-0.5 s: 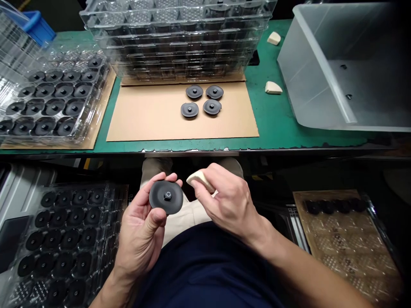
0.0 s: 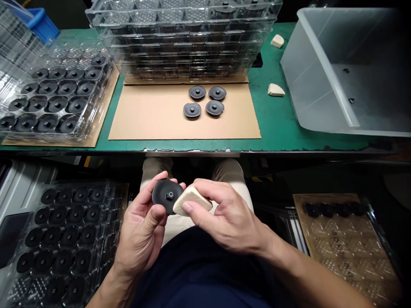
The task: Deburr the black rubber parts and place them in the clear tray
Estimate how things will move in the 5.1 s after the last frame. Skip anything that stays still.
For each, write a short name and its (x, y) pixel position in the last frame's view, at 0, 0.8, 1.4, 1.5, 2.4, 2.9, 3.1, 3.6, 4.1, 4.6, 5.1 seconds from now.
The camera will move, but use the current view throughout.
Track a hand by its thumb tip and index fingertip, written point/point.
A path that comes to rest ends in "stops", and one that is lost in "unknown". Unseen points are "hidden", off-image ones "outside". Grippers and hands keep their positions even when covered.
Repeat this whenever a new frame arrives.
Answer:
cream wedge-shaped deburring block: (192, 200) (197, 195) (197, 197) (196, 196) (181, 203) (174, 202) (165, 207) (166, 207) (177, 188) stops
black oval rubber part: (168, 196) (176, 199) (174, 202) (177, 206) (168, 218) (155, 216) (153, 216) (151, 218) (144, 196) (149, 199) (133, 194)
left hand: (164, 200)/(163, 175) (161, 187)/(171, 178) (159, 189)/(172, 180) (162, 190)/(178, 184) (169, 194)/(186, 205) (162, 192)/(177, 204) (161, 187)/(179, 191) (163, 192)/(178, 205) (155, 194)/(159, 178) (155, 192)/(164, 182) (156, 201)/(146, 175)
right hand: (187, 198)/(191, 208) (194, 201)/(199, 209) (194, 201)/(203, 211) (195, 200)/(199, 209) (187, 207)/(178, 200) (179, 203)/(173, 199) (172, 206)/(166, 200) (173, 206)/(163, 205) (175, 191)/(186, 200) (175, 195)/(179, 197) (175, 190)/(184, 198)

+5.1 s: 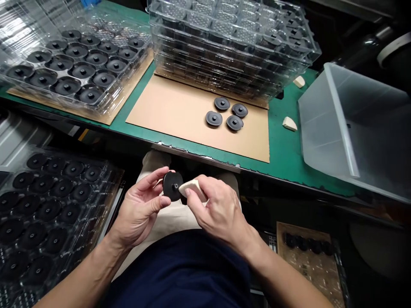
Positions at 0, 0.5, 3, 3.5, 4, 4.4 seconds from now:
cream wedge-shaped deburring block: (192, 189) (180, 201) hidden hidden (252, 136) (256, 136)
black oval rubber part: (173, 186) (176, 212) (94, 13) (120, 33) stops
left hand: (173, 197)/(166, 168) (171, 193)/(179, 197) (89, 1)/outside (115, 22)/(113, 23) (167, 61)/(169, 67) (222, 125)/(234, 108)
right hand: (190, 191)/(198, 201) (186, 201)/(181, 200) unknown

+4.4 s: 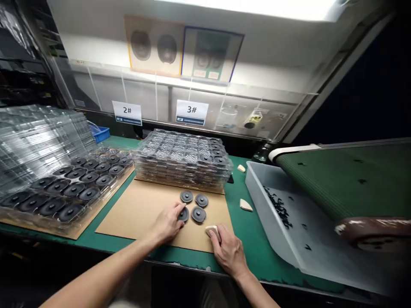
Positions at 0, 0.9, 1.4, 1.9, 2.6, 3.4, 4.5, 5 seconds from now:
cream wedge-shaped deburring block: (212, 231) outside outside outside outside outside outside outside
black oval rubber part: (183, 215) outside outside outside outside outside hidden outside
left hand: (183, 223)/(190, 205) outside outside outside outside outside unknown
right hand: (213, 230)/(214, 235) outside outside outside outside outside outside outside

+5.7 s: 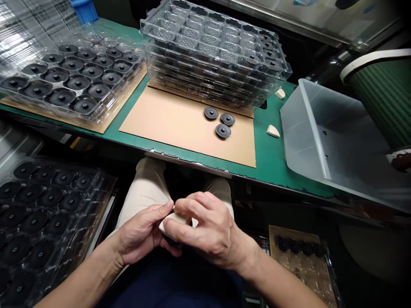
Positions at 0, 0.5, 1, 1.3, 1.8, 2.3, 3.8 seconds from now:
cream wedge-shaped deburring block: (173, 222) (187, 206) (181, 206) (172, 221) (182, 199) (185, 197) (217, 196)
black oval rubber part: (171, 237) (171, 193) (170, 217) (171, 235) (173, 193) (171, 207) (166, 197)
left hand: (173, 201)/(184, 211) (172, 204)/(165, 173) (166, 199)/(178, 201) (172, 204)/(181, 212) (177, 210)/(171, 182) (164, 204)/(171, 186) (165, 188)/(165, 179)
right hand: (181, 222)/(170, 218) (184, 202)/(185, 208) (183, 210)/(180, 208) (179, 221)/(170, 218) (180, 201)/(180, 207) (184, 199)/(188, 205) (222, 186)/(214, 194)

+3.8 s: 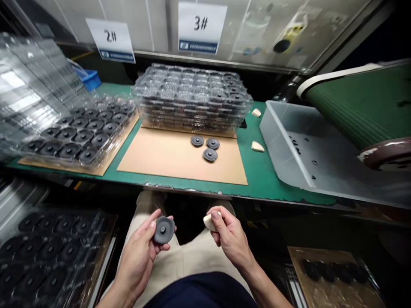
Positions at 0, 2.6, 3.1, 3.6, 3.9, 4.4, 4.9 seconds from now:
cream wedge-shaped deburring block: (210, 222) (165, 166) (161, 161) (188, 236) (211, 220) (192, 238) (188, 238)
black oval rubber part: (163, 229) (218, 87) stops
black oval rubber part: (197, 141) hidden hidden (174, 238) (167, 232) (167, 239) (165, 239)
right hand: (212, 210)/(208, 219) (166, 170)/(169, 168) (163, 167)/(166, 169) (192, 233)/(179, 232) (210, 218)/(201, 220) (193, 242)/(192, 247) (187, 237)/(188, 245)

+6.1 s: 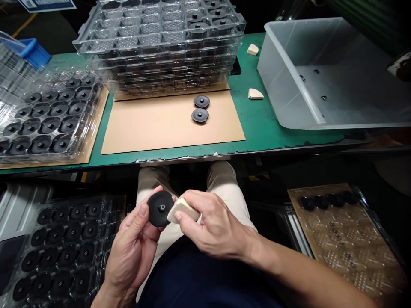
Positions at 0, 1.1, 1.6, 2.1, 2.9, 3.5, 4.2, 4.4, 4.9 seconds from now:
cream wedge-shaped deburring block: (182, 210) (160, 211) (164, 210) (171, 200) (168, 198) (154, 227) (162, 207) (156, 211) (168, 207)
black oval rubber part: (161, 208) (161, 222) (159, 223) (155, 203) (150, 203) (159, 237) (138, 204) (151, 224) (150, 210)
left hand: (147, 202)/(158, 190) (150, 201)/(163, 193) (152, 207)/(166, 210) (144, 203)/(149, 186) (143, 206)/(143, 187) (153, 212)/(166, 217) (138, 215)/(126, 191) (142, 216)/(154, 203) (149, 220)/(140, 194)
right hand: (184, 206)/(190, 216) (169, 209)/(166, 206) (169, 213)/(164, 209) (171, 203)/(178, 212) (165, 203)/(173, 212) (162, 225)/(152, 225) (160, 206)/(168, 215) (160, 214)/(158, 214) (163, 204)/(175, 213)

